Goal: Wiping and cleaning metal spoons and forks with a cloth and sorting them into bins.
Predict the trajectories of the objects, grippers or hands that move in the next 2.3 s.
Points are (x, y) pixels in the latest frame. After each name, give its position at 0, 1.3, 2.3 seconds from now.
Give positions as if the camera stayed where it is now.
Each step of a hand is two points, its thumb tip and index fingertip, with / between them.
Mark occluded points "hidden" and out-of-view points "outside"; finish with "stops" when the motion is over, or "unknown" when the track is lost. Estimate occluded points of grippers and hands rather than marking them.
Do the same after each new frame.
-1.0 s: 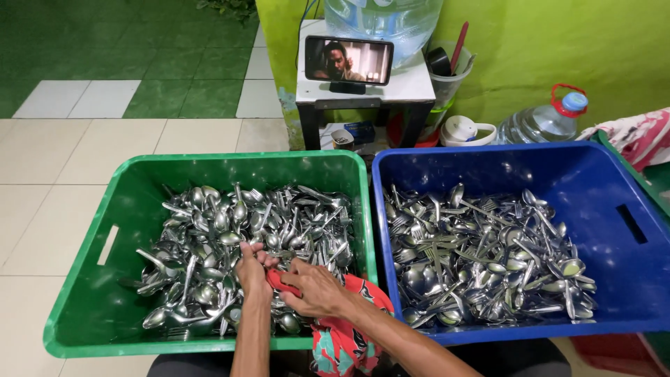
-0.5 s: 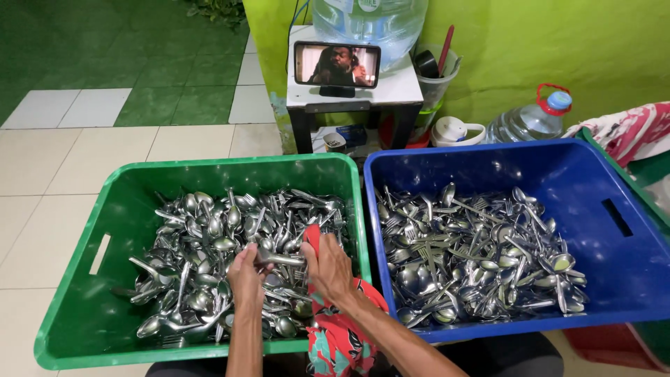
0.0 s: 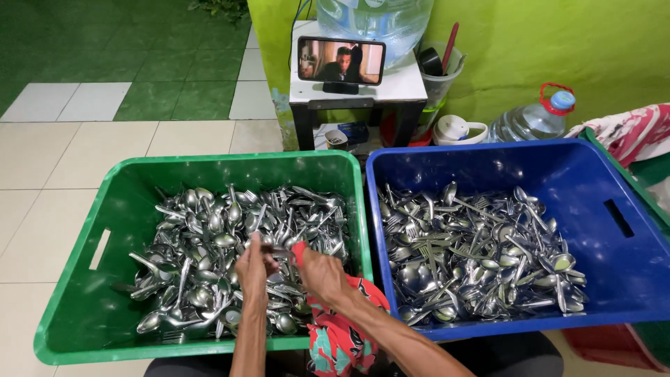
metal utensil: (274, 249) (302, 277) hidden
left hand: (257, 236)/(269, 247) (293, 250)/(305, 233) (298, 293)/(300, 280)
right hand: (298, 266)/(311, 271) (299, 253)/(297, 259) (294, 254)/(300, 261)

